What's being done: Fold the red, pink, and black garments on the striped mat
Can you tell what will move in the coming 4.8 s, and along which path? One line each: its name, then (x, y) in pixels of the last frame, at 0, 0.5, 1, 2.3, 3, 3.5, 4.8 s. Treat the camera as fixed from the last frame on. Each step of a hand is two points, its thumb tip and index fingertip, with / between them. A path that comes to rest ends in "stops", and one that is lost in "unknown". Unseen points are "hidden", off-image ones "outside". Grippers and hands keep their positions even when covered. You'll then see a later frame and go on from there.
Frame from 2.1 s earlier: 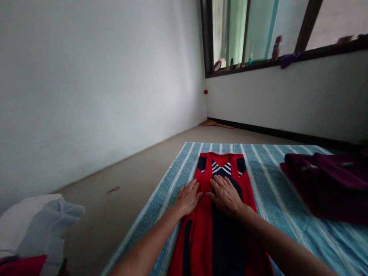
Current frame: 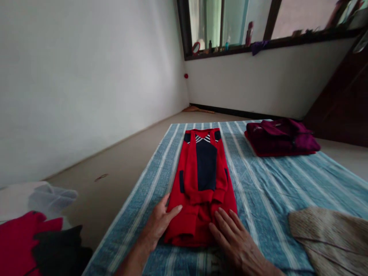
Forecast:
red jacket with navy panels: (202, 182) (206, 175) (207, 175) (205, 181) (205, 181) (204, 183) (204, 185)
right hand: (222, 243)/(208, 227) (217, 241)/(212, 217) (216, 244)/(213, 217) (193, 222)/(190, 226) (195, 226)/(190, 228) (196, 227)/(188, 228) (234, 239)/(218, 225)

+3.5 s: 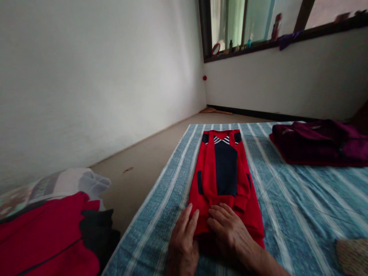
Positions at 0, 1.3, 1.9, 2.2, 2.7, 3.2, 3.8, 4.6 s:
red jacket with navy panels: (224, 184) (224, 186) (223, 187) (224, 186) (224, 186) (223, 187) (221, 156) (219, 156)
left hand: (185, 235)/(198, 211) (186, 235)/(203, 216) (187, 235)/(204, 219) (181, 240)/(203, 222) (185, 220)/(203, 212) (194, 204)/(210, 199) (198, 163)/(201, 164) (204, 156)/(205, 156)
right hand: (214, 228)/(206, 228) (258, 251)/(240, 231) (258, 256)/(241, 239) (275, 261)/(250, 239) (263, 239)/(243, 224) (251, 223)/(234, 205) (244, 166)/(238, 166) (238, 149)/(232, 155)

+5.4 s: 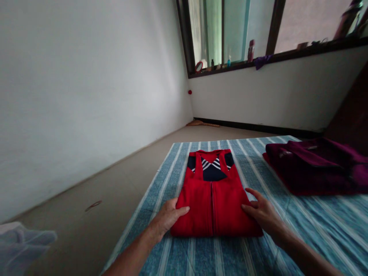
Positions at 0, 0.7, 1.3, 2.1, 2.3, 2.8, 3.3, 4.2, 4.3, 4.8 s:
right hand: (241, 203)/(244, 190) (246, 204)/(244, 197) (259, 235)/(257, 213) (261, 235)/(257, 216) (260, 233)/(256, 212) (259, 226)/(255, 212) (261, 232)/(260, 228) (231, 200)/(226, 192) (238, 198)/(230, 191) (249, 208)/(234, 195)

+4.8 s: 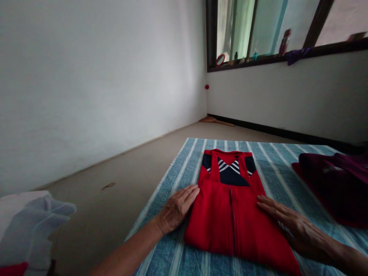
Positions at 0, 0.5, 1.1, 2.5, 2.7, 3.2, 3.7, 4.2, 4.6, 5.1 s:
red jacket with navy panels: (235, 209) (232, 205) (233, 203) hidden (234, 185) (234, 181) (235, 183) (235, 185) stops
left hand: (191, 200)/(201, 191) (198, 192)/(211, 188) (199, 192)/(212, 187) unknown
right hand: (275, 224)/(258, 206) (273, 218)/(255, 202) (269, 212)/(254, 203) unknown

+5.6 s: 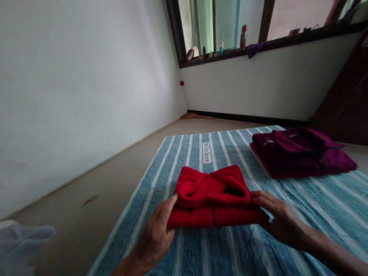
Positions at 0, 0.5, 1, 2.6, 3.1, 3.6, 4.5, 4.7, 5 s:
red jacket with navy panels: (213, 198) (216, 218) (214, 213) (213, 216) (213, 218) (212, 219) (213, 216) (211, 220) (214, 224)
left hand: (168, 219)/(178, 196) (180, 262)/(183, 240) (209, 233)/(211, 231) (219, 227)/(225, 221) (222, 236)/(226, 223) (222, 235)/(219, 208) (224, 235)/(231, 208) (225, 236)/(232, 214) (227, 234)/(232, 211)
right hand: (258, 210)/(248, 207) (273, 253)/(258, 236) (233, 237)/(229, 234) (253, 270)/(234, 256) (230, 201)/(230, 193) (220, 212)/(220, 220) (235, 203)/(232, 203) (232, 210)/(227, 211) (207, 216)/(199, 219)

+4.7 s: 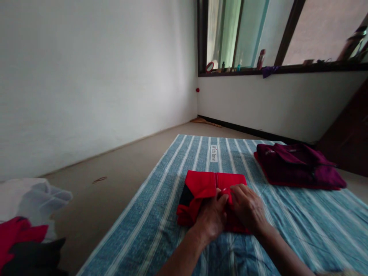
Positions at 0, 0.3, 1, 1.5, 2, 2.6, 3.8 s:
left hand: (223, 213)/(231, 198) (225, 212)/(231, 197) (224, 211)/(229, 192) (216, 208)/(225, 195) (213, 205)/(222, 196) (217, 209)/(223, 195) (207, 218)/(208, 221)
right hand: (232, 193)/(227, 194) (212, 193)/(206, 194) (202, 182)/(199, 177) (201, 179)/(199, 171) (197, 180)/(198, 172) (204, 188)/(197, 169) (207, 188)/(205, 176)

